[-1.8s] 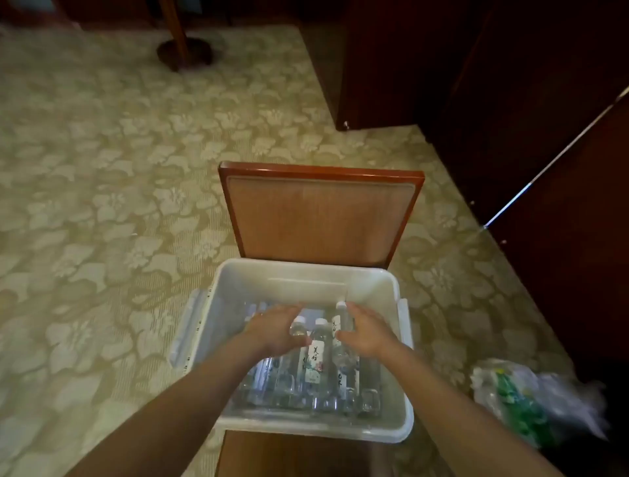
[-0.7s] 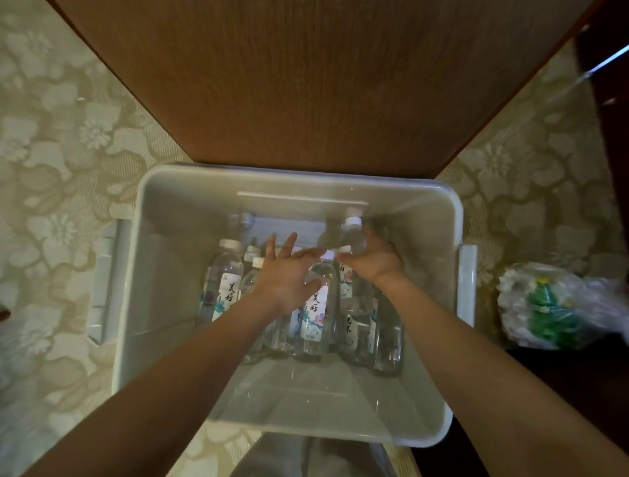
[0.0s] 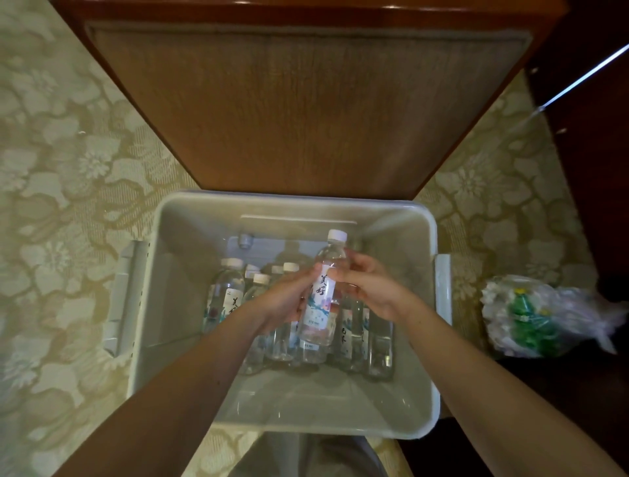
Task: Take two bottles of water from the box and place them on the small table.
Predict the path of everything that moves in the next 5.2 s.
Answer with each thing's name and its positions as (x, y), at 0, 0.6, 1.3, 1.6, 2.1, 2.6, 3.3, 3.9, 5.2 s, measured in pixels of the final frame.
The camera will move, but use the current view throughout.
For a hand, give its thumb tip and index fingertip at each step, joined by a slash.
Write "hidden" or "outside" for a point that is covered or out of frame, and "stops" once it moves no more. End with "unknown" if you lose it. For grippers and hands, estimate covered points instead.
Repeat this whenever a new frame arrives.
clear water bottle with pink floral label: (323, 290) (305, 303) (299, 309) (295, 313) (258, 330) outside hidden hidden hidden
clear water bottle with blue-patterned label: (349, 334) (349, 334) (367, 332) (365, 336) (328, 340) outside hidden hidden hidden
left hand: (325, 264)/(332, 274) (302, 282)/(307, 282) (297, 273)/(300, 277) (294, 286)/(296, 288) (252, 308)/(255, 306) outside unknown
right hand: (328, 279)/(327, 258) (364, 298)/(358, 285) (350, 309)/(350, 288) (339, 315)/(349, 288) (307, 327)/(314, 288) outside unknown

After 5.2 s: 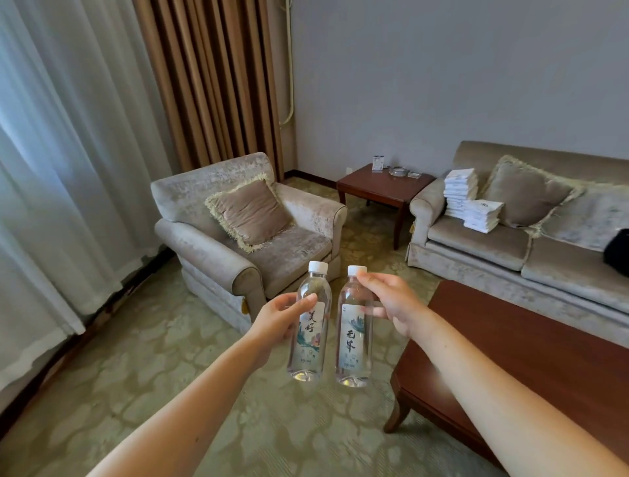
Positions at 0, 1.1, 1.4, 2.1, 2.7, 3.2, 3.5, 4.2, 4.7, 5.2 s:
clear water bottle with pink floral label: (310, 324) (362, 171) (366, 155) (386, 138) (383, 133) (378, 139) (378, 152) (377, 163) stops
clear water bottle with blue-patterned label: (355, 328) (376, 178) (379, 163) (397, 141) (391, 136) (384, 141) (384, 152) (383, 165) stops
left hand: (316, 294)/(316, 303) (363, 168)/(361, 174) (370, 151)/(369, 158) (389, 135)/(388, 138) (384, 133)/(384, 133) (377, 142)/(379, 139) (377, 154)/(379, 151) (377, 167)/(379, 163) (376, 169)/(378, 166) (379, 163)/(380, 161)
right hand: (356, 274)/(349, 279) (379, 160)/(377, 163) (384, 146)/(382, 151) (399, 130)/(396, 131) (393, 127)/(391, 129) (388, 136)/(386, 138) (387, 148)/(385, 147) (386, 162)/(386, 161) stops

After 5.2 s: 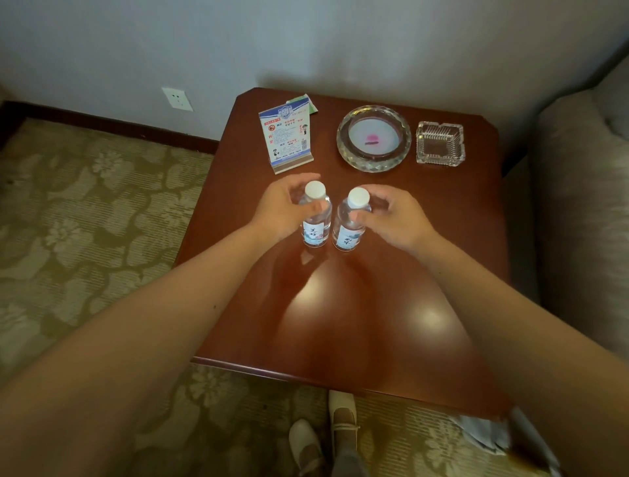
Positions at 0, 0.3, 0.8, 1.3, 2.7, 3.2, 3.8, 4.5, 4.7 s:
left hand: (326, 205)/(319, 178) (323, 204)/(320, 181) (329, 223)/(288, 162) (345, 351)/(309, 217) unknown
right hand: (351, 218)/(349, 197) (349, 211)/(346, 195) (353, 227)/(375, 185) (410, 321)/(478, 200) unknown

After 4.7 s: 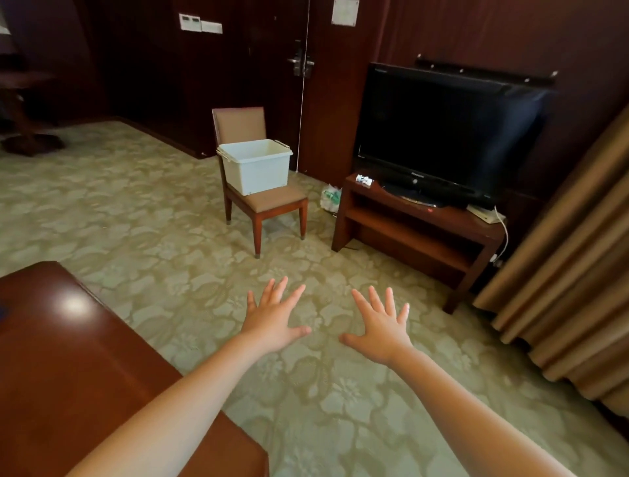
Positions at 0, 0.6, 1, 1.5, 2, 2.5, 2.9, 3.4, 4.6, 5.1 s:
left hand: (312, 325)/(303, 280) (334, 223)/(319, 198) (317, 197)/(304, 178) (301, 164)/(291, 150) (287, 142)/(275, 131) (269, 138)/(258, 130) (256, 144)/(247, 139) (256, 159)/(248, 157) (258, 160)/(252, 158) (260, 161)/(254, 158)
right hand: (338, 330)/(355, 283) (346, 220)/(348, 193) (329, 196)/(328, 175) (313, 162)/(314, 148) (294, 139)/(292, 127) (277, 137)/(273, 127) (265, 144)/(263, 138) (262, 160)/(261, 159) stops

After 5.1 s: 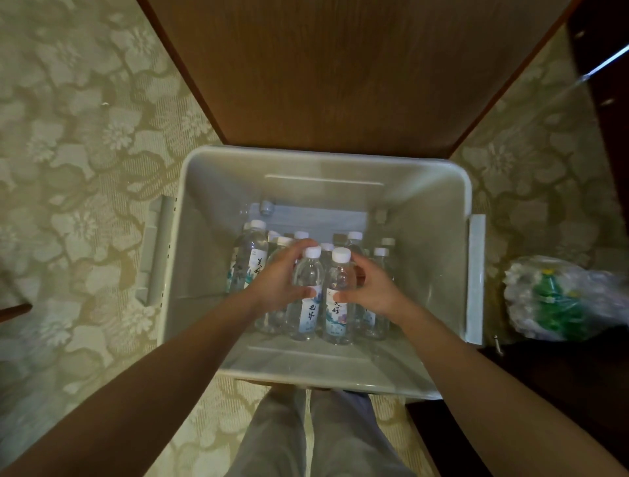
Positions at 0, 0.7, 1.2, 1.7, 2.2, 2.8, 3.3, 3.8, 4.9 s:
clear water bottle with blue-patterned label: (307, 295) (307, 294) (246, 327) outside outside outside hidden hidden hidden
clear water bottle with pink floral label: (339, 297) (342, 296) (292, 319) outside outside hidden hidden hidden hidden
left hand: (315, 293)/(318, 246) (315, 302)/(302, 259) (241, 333)/(222, 286) outside unknown
right hand: (336, 303)/(338, 260) (337, 303)/(351, 266) (292, 322)/(298, 272) outside outside unknown

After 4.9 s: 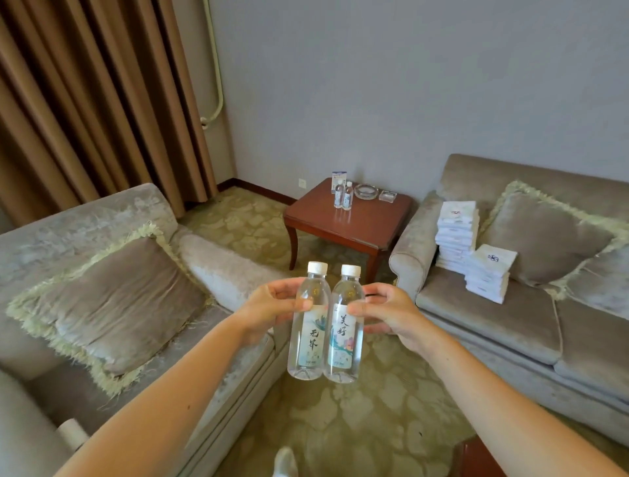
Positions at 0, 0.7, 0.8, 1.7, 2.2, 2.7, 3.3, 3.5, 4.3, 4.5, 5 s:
clear water bottle with blue-patterned label: (310, 323) (338, 197) (341, 192) (370, 170) (373, 195) (368, 204) (367, 201) (367, 201) (360, 194) stops
clear water bottle with pink floral label: (345, 326) (357, 202) (359, 197) (381, 174) (383, 200) (377, 208) (376, 206) (376, 205) (368, 195) stops
left hand: (311, 306)/(316, 285) (340, 190)/(342, 180) (343, 185)/(344, 176) (369, 171)/(371, 164) (372, 198)/(374, 190) (366, 208)/(369, 198) (369, 197)/(369, 196) (369, 198)/(370, 197) (362, 191)/(365, 188) stops
right hand: (347, 312)/(356, 293) (358, 193)/(364, 191) (359, 188)/(366, 186) (382, 172)/(386, 170) (383, 201)/(389, 197) (376, 212)/(381, 205) (376, 203)/(377, 201) (377, 204)/(377, 203) (369, 194)/(370, 192) stops

